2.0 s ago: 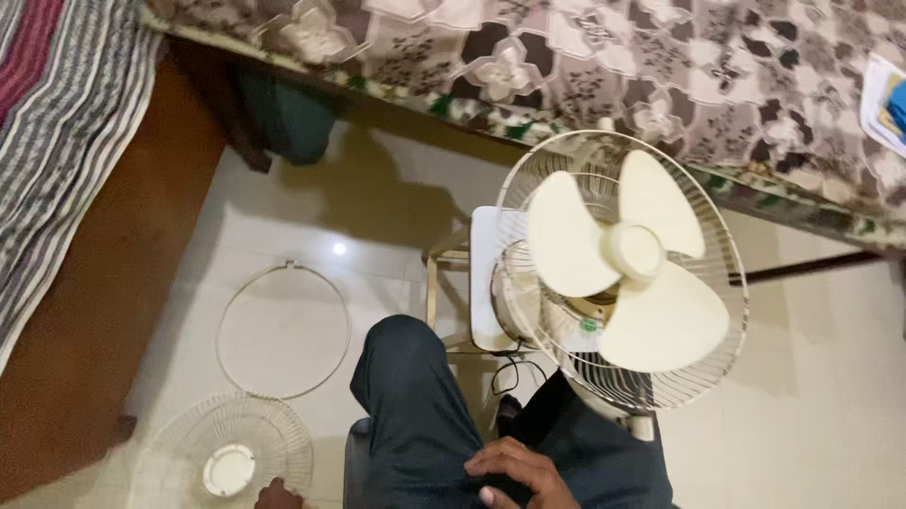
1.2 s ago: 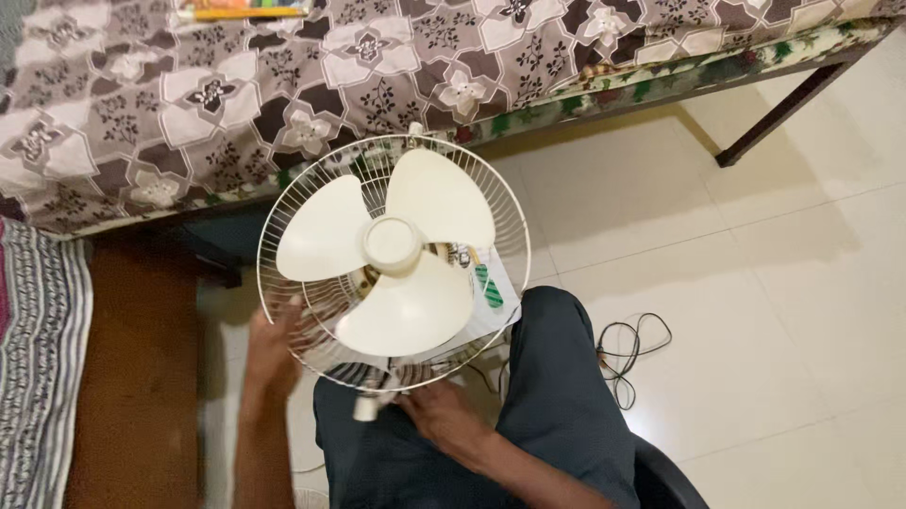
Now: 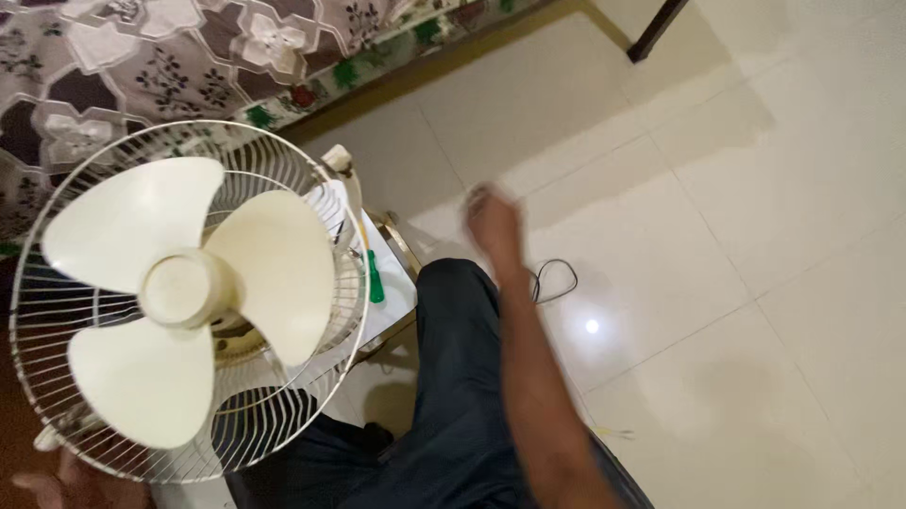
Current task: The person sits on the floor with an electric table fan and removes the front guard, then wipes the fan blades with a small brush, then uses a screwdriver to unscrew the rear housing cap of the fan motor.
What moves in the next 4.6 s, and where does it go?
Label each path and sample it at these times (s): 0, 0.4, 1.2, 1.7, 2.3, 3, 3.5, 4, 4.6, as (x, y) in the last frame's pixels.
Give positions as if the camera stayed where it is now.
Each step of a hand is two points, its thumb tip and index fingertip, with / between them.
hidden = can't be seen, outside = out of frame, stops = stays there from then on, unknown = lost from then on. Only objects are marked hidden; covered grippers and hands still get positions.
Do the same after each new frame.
cream three-blade table fan: (195, 300) (261, 299) (261, 299) (186, 295) (224, 273) (228, 270) (215, 276) (213, 272) (214, 266)
yellow and white toothbrush: (609, 433) (609, 433) hidden hidden (414, 257) (354, 280) (350, 283) (333, 340) (331, 290)
left hand: (20, 443)/(109, 384) (168, 429)/(222, 399) outside/(277, 504) (188, 472)/(210, 412) (239, 403)/(188, 371) (222, 390)/(180, 348) (203, 441)/(135, 444) (307, 332)/(323, 305) (300, 321)/(308, 298)
right hand: (465, 198)/(467, 191) (571, 281)/(573, 284) (543, 393)/(549, 382) unknown

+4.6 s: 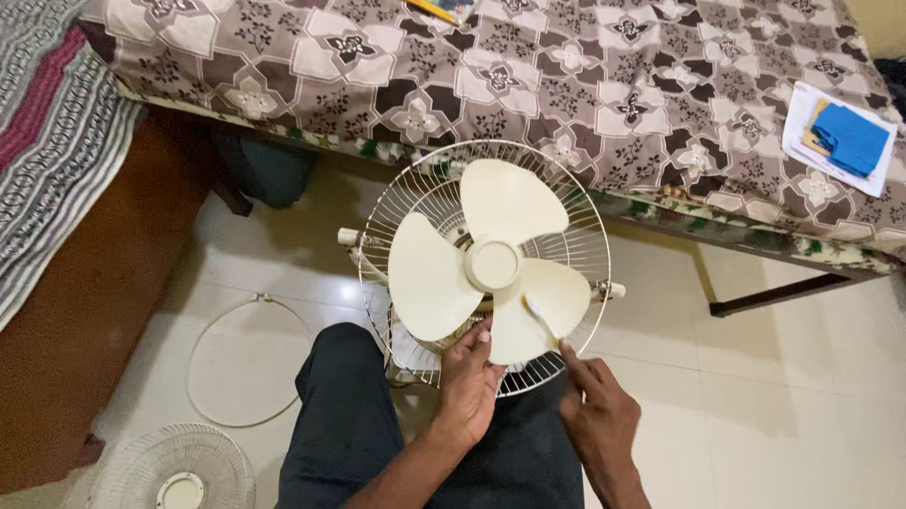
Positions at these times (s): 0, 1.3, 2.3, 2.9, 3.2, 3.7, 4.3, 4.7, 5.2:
yellow and white toothbrush: (551, 331) (513, 377) (507, 379) (542, 352) (557, 327) (534, 308) (535, 375) (545, 382) (551, 338)
left hand: (485, 333)/(495, 322) (456, 325)/(478, 314) (428, 321)/(472, 313) (497, 344)/(506, 338) (487, 340)/(500, 334) (488, 344)/(500, 328) (484, 343)/(486, 316) stops
right hand: (563, 393)/(550, 351) (529, 438)/(517, 389) (520, 437)/(507, 387) (556, 407)/(550, 364) (564, 375)/(561, 340) (540, 373)/(540, 334) (559, 425)/(548, 377) (567, 433)/(560, 383) (555, 396)/(551, 351)

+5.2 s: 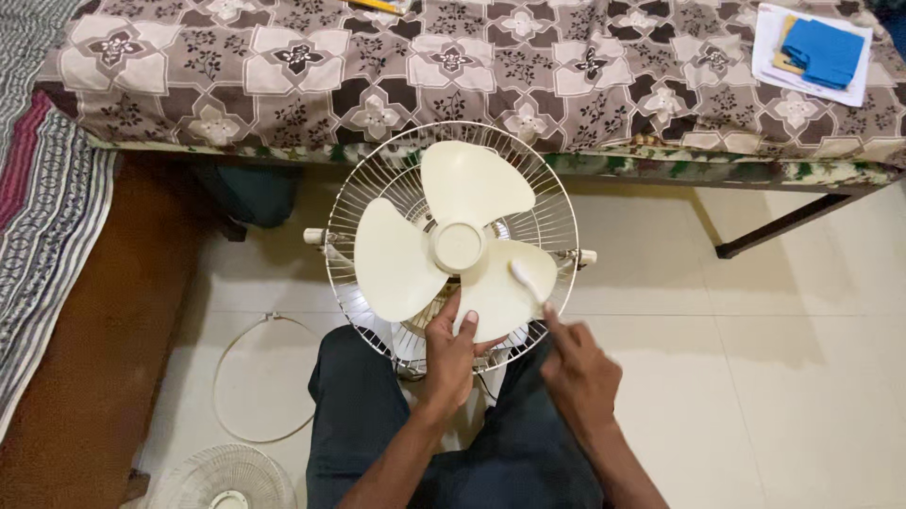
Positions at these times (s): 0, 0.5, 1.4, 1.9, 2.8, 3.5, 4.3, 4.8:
yellow and white toothbrush: (538, 297) (498, 314) (507, 353) (482, 361) (491, 304) (506, 304) (557, 299) (544, 288)
left hand: (473, 311)/(474, 281) (466, 307)/(477, 287) (447, 308)/(465, 294) (422, 302)/(467, 288) (446, 308)/(465, 288) (432, 307)/(457, 289) (452, 312)/(464, 295) (455, 311)/(464, 294)
right hand: (552, 353)/(539, 309) (548, 346)/(519, 305) (542, 401)/(521, 352) (519, 405)/(500, 361) (522, 355)/(502, 312) (539, 355)/(509, 318) (575, 356)/(564, 315) (555, 342)/(544, 306)

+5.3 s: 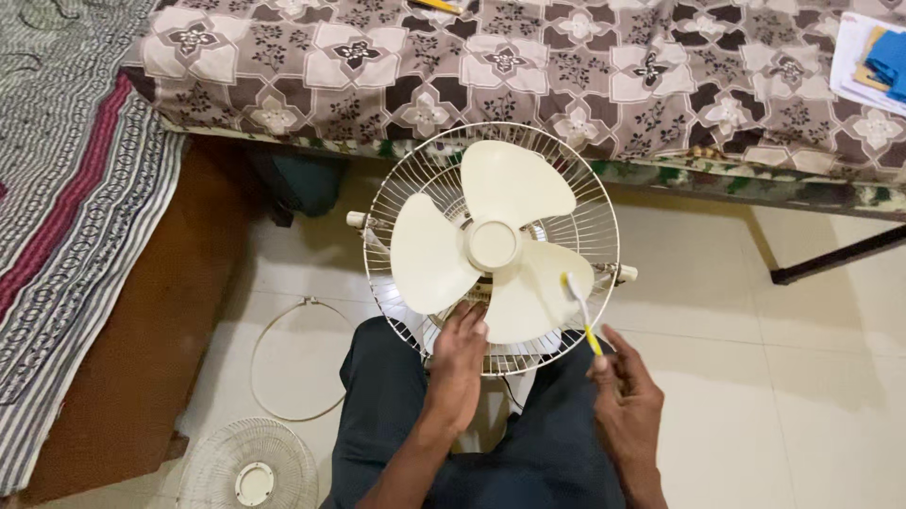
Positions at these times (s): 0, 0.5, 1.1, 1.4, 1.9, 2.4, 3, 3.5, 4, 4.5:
yellow and white toothbrush: (585, 317) (521, 327) (513, 305) (497, 324) (505, 298) (462, 328) (448, 311) (449, 315) (490, 297) (485, 309)
left hand: (479, 322)/(477, 297) (417, 287)/(429, 271) (418, 293)/(441, 275) (416, 294)/(439, 275) (411, 295)/(439, 276) (401, 295)/(430, 272) (409, 295)/(435, 271) (408, 297)/(437, 273) (409, 303)/(435, 277) (413, 317)/(444, 293)
right hand: (598, 358)/(604, 330) (548, 368)/(532, 335) (543, 352)/(516, 312) (537, 364)/(507, 323) (534, 367)/(507, 314) (500, 369)/(473, 333) (484, 358)/(454, 316) (488, 359)/(458, 319) (516, 357)/(497, 305) (488, 374)/(489, 316)

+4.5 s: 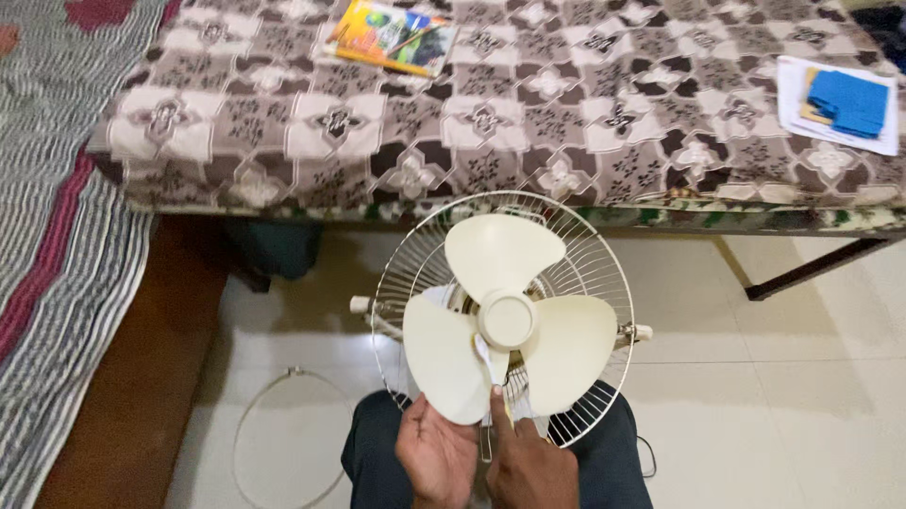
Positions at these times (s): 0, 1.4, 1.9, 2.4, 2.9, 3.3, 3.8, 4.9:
yellow and white toothbrush: (491, 373) (434, 316) (426, 338) (435, 345) (470, 329) (476, 340) (478, 342) (501, 335)
left hand: (419, 393)/(448, 363) (409, 354)/(444, 324) (410, 359)/(429, 332) (410, 364)/(417, 337) (414, 371)/(419, 343) (413, 371)/(420, 343) (412, 367)/(424, 342) (433, 373)/(433, 347)
right hand: (502, 445)/(496, 380) (444, 375)/(445, 338) (441, 378)/(429, 343) (464, 386)/(446, 349) (487, 390)/(480, 346) (498, 402)/(485, 357) (502, 403)/(488, 357) (521, 385)/(511, 341)

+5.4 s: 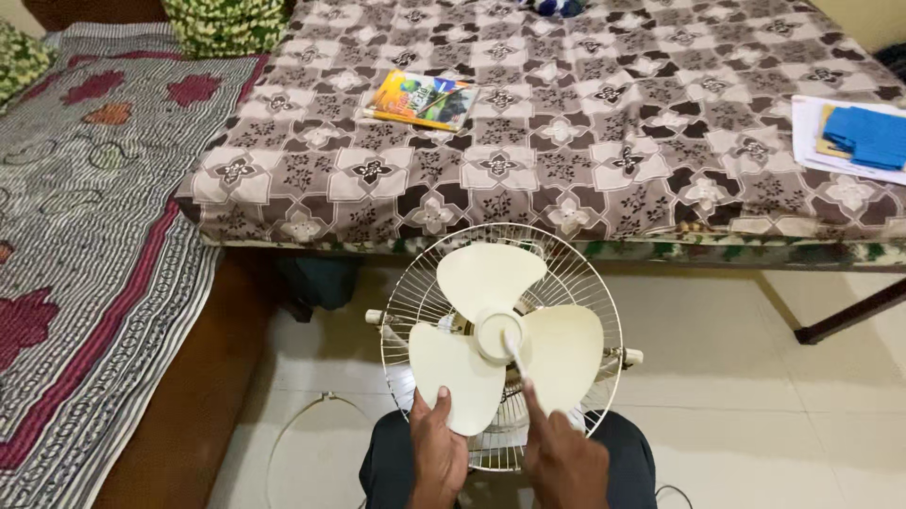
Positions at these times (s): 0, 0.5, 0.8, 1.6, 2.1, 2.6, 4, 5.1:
yellow and white toothbrush: (520, 366) (518, 351) (509, 347) (536, 347) (517, 376) (583, 382) (565, 354) (511, 332)
left hand: (447, 390)/(440, 364) (453, 388)/(445, 365) (456, 392)/(447, 368) (468, 403)/(454, 378) (472, 407)/(459, 382) (464, 407)/(453, 384) (457, 396)/(441, 372) (464, 388)/(450, 365)
right hand: (537, 420)/(524, 371) (534, 416)/(523, 368) (528, 402)/(518, 361) (566, 411)/(547, 367) (535, 436)/(525, 396) (590, 422)/(584, 388) (584, 399)/(579, 361) (531, 386)/(518, 348)

